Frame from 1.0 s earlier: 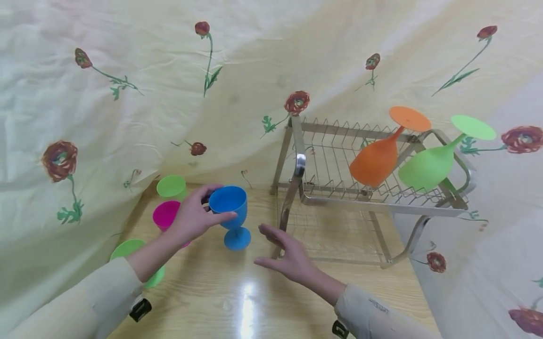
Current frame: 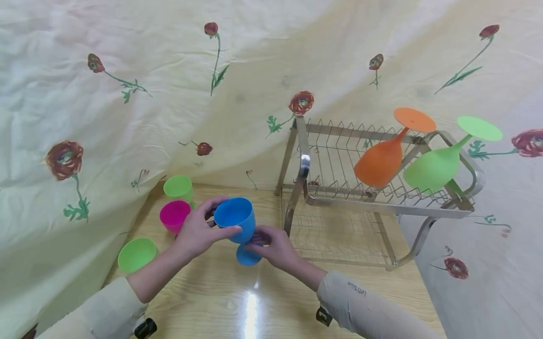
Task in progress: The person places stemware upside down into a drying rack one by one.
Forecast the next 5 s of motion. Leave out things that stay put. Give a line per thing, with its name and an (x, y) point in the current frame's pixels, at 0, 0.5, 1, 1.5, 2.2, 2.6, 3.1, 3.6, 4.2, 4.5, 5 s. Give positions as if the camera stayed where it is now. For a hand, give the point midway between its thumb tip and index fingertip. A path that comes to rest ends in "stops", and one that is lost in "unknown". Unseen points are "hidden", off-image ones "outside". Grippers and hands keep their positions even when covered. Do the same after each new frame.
blue plastic wine glass: (239, 226) (241, 229) (249, 238) (263, 240) (262, 241) (259, 244) (241, 240) (221, 213) (227, 207) (232, 210) (234, 210)
left hand: (243, 213) (244, 213) (244, 218) (256, 233) (259, 241) (255, 245) (232, 240) (212, 223) (223, 222) (229, 226) (231, 226)
right hand: (254, 240) (259, 242) (270, 252) (286, 248) (286, 248) (283, 250) (272, 238) (264, 234) (253, 206) (250, 206) (248, 204)

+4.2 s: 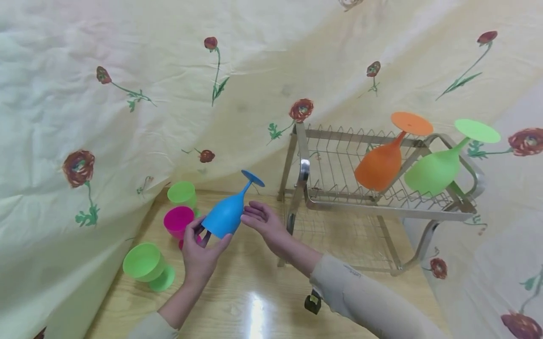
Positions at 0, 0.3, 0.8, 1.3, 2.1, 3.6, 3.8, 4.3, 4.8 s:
blue plastic wine glass: (229, 211) (234, 215) (236, 214) (233, 216) (244, 224) (355, 157) (358, 135) (342, 142) (335, 149)
left hand: (226, 226) (232, 230) (233, 230) (233, 232) (220, 220) (314, 168) stops
right hand: (255, 210) (252, 210) (250, 208) (245, 207) (255, 217) (367, 157) (368, 133) (353, 136) (344, 145)

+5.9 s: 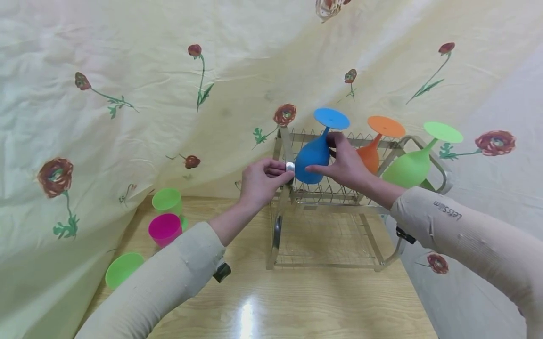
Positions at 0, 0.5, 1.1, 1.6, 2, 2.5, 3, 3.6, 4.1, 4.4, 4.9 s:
green plastic wine glass: (126, 270) (126, 270) (126, 270) (126, 270) (126, 270) (126, 270) (126, 270) (126, 270) (145, 273) (146, 274) (165, 274)
left hand: (299, 170) (299, 171) (293, 170) (245, 174) (203, 185) (166, 211) (135, 252) (127, 278) (132, 273) (134, 272) (156, 268)
right hand: (325, 150) (334, 154) (347, 178) (320, 224) (299, 245) (287, 253) (286, 255) (286, 262) (285, 264) (284, 265) (277, 268)

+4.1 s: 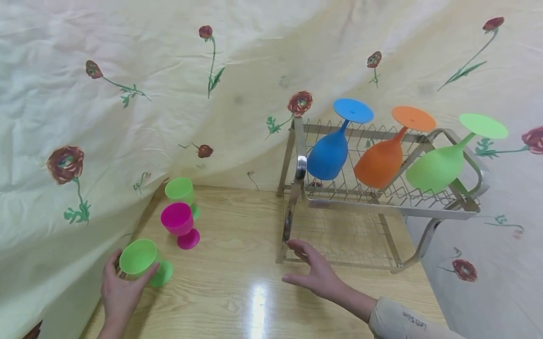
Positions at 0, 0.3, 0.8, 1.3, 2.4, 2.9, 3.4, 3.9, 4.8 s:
green plastic wine glass: (145, 261) (146, 262) (161, 263) (202, 255) (247, 235) (247, 238) (247, 244) (263, 253) (262, 252)
left hand: (145, 258) (147, 257) (167, 255) (212, 242) (255, 225) (254, 224) (250, 227) (255, 239) (258, 248)
right hand: (295, 259) (294, 260) (286, 262) (273, 262) (270, 251) (272, 252) (276, 259) (290, 261) (288, 259)

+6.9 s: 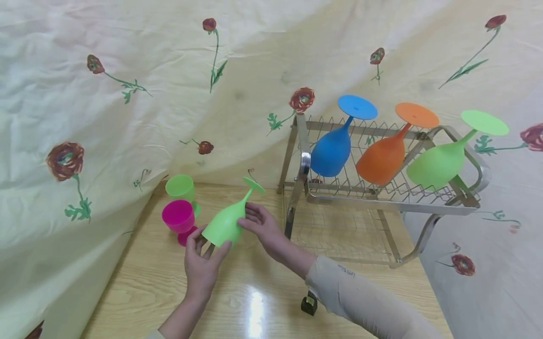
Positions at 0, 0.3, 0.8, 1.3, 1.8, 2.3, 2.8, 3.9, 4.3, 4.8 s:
green plastic wine glass: (229, 220) (229, 221) (227, 220) (228, 220) (229, 223) (240, 229) (263, 247) (334, 251) (358, 240) (370, 224)
left hand: (226, 234) (226, 234) (225, 234) (226, 235) (231, 239) (223, 229) (250, 183) (314, 162) stops
right hand: (250, 212) (248, 213) (242, 214) (241, 215) (241, 216) (249, 223) (273, 244) (345, 251) (367, 239) (382, 222)

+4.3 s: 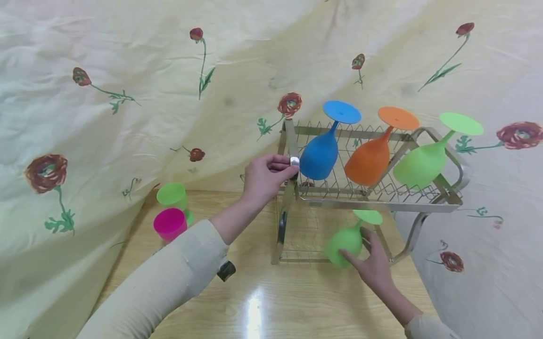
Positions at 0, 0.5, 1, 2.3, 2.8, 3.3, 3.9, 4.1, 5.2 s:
green plastic wine glass: (350, 241) (361, 225) (369, 228) (370, 235) stops
left hand: (304, 165) (304, 165) (303, 163) (302, 163) (302, 163) (302, 162) (241, 175) (212, 187) (173, 216)
right hand: (359, 240) (372, 222) (379, 228) (379, 237) (377, 251) (354, 249) (335, 245) (327, 246) (314, 255)

